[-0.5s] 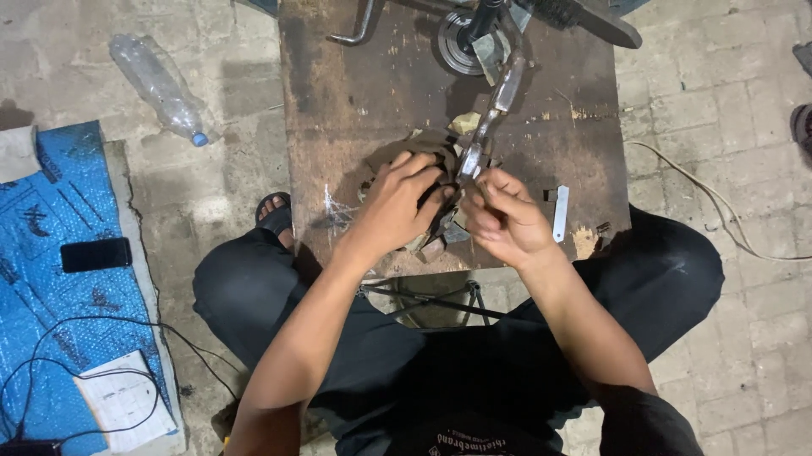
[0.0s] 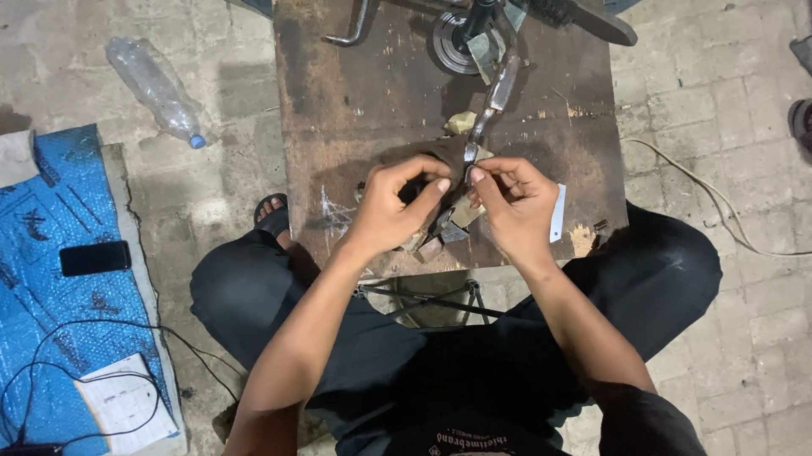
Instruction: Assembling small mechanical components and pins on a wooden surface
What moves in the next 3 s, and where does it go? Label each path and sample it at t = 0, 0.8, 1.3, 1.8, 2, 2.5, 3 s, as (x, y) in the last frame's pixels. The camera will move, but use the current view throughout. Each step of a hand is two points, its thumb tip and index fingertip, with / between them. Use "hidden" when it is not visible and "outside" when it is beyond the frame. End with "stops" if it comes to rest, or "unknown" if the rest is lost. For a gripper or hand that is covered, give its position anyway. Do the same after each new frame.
small metal pin: (471, 168) (438, 198) (415, 250) (414, 235) (414, 235) (417, 233) (420, 231)
left hand: (444, 181)/(453, 176) (384, 148)/(388, 140) (407, 176)/(423, 161) (416, 188)/(419, 170) (415, 190)/(419, 169) stops
right hand: (478, 175)/(481, 167) (444, 204)/(442, 193) (414, 256)/(412, 255) (415, 242)/(415, 246) (415, 241)/(413, 247) (411, 248)/(410, 249) (412, 249)/(411, 251)

